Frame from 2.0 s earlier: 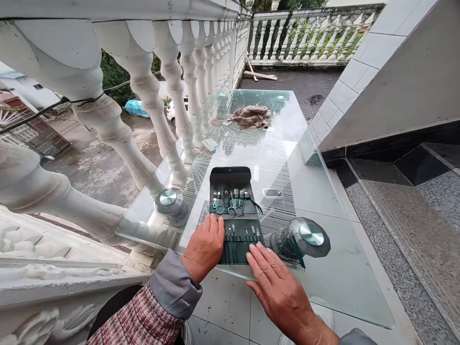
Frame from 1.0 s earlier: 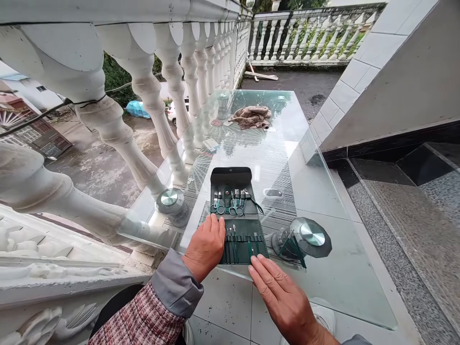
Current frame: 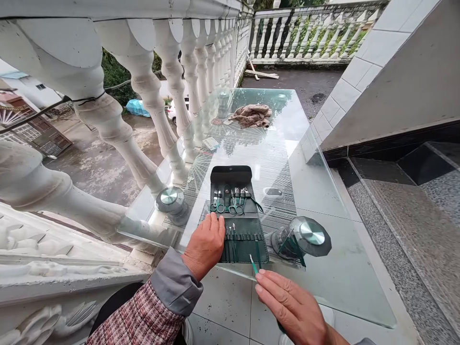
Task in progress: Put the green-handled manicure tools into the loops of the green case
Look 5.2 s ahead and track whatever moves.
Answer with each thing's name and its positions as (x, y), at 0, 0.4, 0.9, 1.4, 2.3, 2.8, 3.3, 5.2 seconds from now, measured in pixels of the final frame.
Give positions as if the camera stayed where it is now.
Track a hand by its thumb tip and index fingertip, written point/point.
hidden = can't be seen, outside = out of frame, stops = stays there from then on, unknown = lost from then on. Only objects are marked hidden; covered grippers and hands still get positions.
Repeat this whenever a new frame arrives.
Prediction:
green-handled flat-tip manicure tool: (254, 266) (319, 252) (310, 255) hidden hidden hidden hidden hidden
left hand: (217, 231)/(222, 217) (217, 230)/(222, 217) (217, 230)/(222, 217) (216, 230)/(222, 217) (217, 231)/(222, 218) (217, 233)/(222, 219) (217, 233)/(222, 218) (202, 232)/(208, 220)
right hand: (280, 310)/(256, 293) (309, 248)/(304, 243) (300, 252)/(296, 247) (299, 243)/(280, 241) unknown

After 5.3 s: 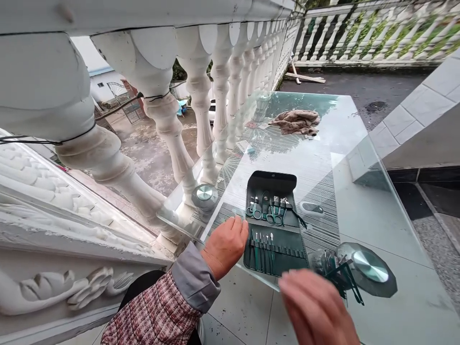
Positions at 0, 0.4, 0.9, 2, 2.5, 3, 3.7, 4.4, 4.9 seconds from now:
green-handled cuticle pusher: (272, 253) (272, 253) (271, 244) (271, 241) (270, 237) (266, 237) (270, 232) (272, 228) (295, 222)
left hand: (240, 233)/(246, 224) (241, 241)/(242, 248) (242, 243)/(243, 248) (242, 243)/(244, 248) (242, 243)/(245, 247) (252, 254)/(255, 255) (255, 259)/(253, 264) (254, 257)/(253, 262) (252, 256)/(253, 260)
right hand: (286, 304)/(286, 283) (271, 268)/(278, 258) (265, 269)/(276, 258) (265, 253)/(276, 253) (268, 245)/(278, 250) (266, 234)/(274, 232) (272, 234)/(268, 227) (274, 231)/(270, 220) (297, 209)/(308, 201)

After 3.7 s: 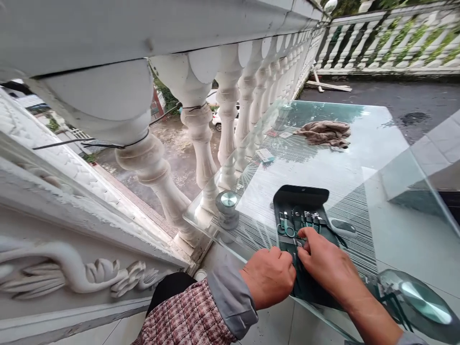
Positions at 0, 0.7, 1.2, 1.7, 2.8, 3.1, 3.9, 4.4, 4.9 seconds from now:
green manicure case: (305, 241) (304, 239) (306, 239) (314, 238) (317, 239) (314, 239) (307, 237) stops
green-handled cuticle pusher: (300, 244) (302, 240) (331, 237) (389, 285) (405, 303) hidden hidden hidden hidden
green-handled manicure pick: (320, 262) (320, 262) (320, 262) (320, 262) (320, 262) (320, 262) (319, 253) (313, 246) (315, 248)
left hand: (286, 271)/(284, 276) (284, 268)/(283, 273) (282, 267)/(283, 271) (277, 256)/(282, 267) (280, 256)/(284, 267) (281, 257)/(284, 266) (283, 263)/(284, 270) stops
right hand: (303, 246)/(298, 238) (306, 244)/(300, 232) (336, 223)/(348, 216) (414, 286)/(409, 273) (436, 302)/(414, 292) (375, 285)/(376, 280) (308, 247)/(309, 255) (302, 243)/(303, 252) (303, 234)/(308, 245)

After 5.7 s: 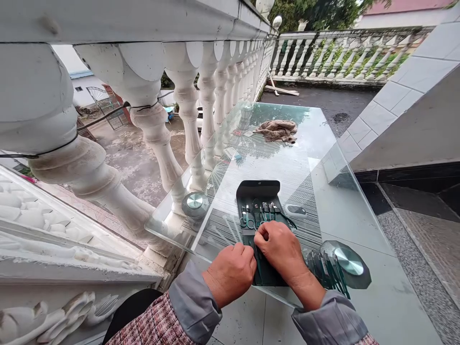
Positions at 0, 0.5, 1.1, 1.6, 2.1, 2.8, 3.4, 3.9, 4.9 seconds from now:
green-handled manicure pick: (257, 243) (342, 241) (335, 270) hidden hidden hidden hidden hidden hidden
green tweezers: hidden hidden hidden (262, 268) (259, 264) (258, 265) (256, 276) (261, 274) (277, 289)
right hand: (262, 232)/(262, 240) (336, 227)/(336, 233) (331, 256)/(333, 262) (265, 280)/(269, 282) (266, 280)/(273, 278) (262, 274)/(269, 274) (257, 277)/(254, 277) (266, 280)/(264, 287) (301, 305)/(302, 320)

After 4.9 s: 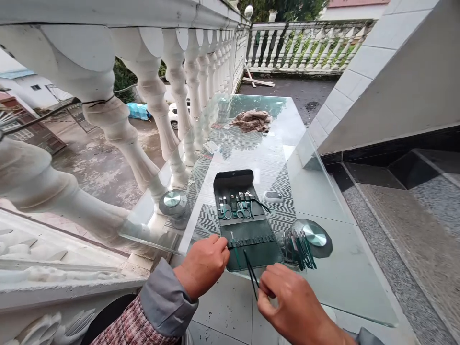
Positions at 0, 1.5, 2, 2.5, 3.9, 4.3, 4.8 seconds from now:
green tweezers: (252, 274) (306, 274) (288, 240) stops
green-handled steel-tip manicure tool: (235, 251) (235, 251) (235, 251) (235, 251) (228, 238) hidden hidden
left hand: (222, 250)/(221, 261) (231, 251)/(223, 260) (222, 249)/(222, 261) (222, 253)/(222, 263) (225, 256)/(224, 263) stops
right hand: (272, 284)/(272, 298) (323, 290)/(335, 303) (291, 252)/(298, 262) (243, 264)/(247, 263) (228, 226)/(230, 230) (227, 226)/(228, 228) (228, 222)/(228, 229)

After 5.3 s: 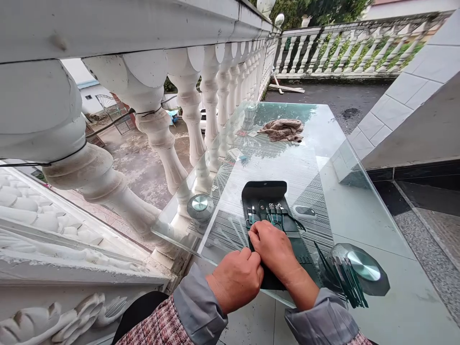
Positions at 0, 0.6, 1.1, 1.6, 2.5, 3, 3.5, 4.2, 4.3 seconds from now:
green-handled steel-tip manicure tool: hidden (257, 247) (260, 251) (260, 251) (255, 242) (344, 250) (349, 277) hidden hidden
left hand: (255, 270)/(254, 278) (243, 252)/(245, 259) (246, 240)/(247, 245) (248, 239)/(249, 244) (249, 233)/(247, 237) (262, 246)/(262, 251) (279, 277)/(280, 281) (291, 322)/(290, 309) (290, 318)/(289, 305)
right hand: (254, 231)/(254, 238) (258, 228)/(255, 234) (268, 244)/(264, 250) (269, 248)/(266, 253) (261, 246)/(258, 252) (343, 256)/(342, 244) (357, 279)/(353, 270) (316, 291)/(300, 278) (319, 294)/(300, 280)

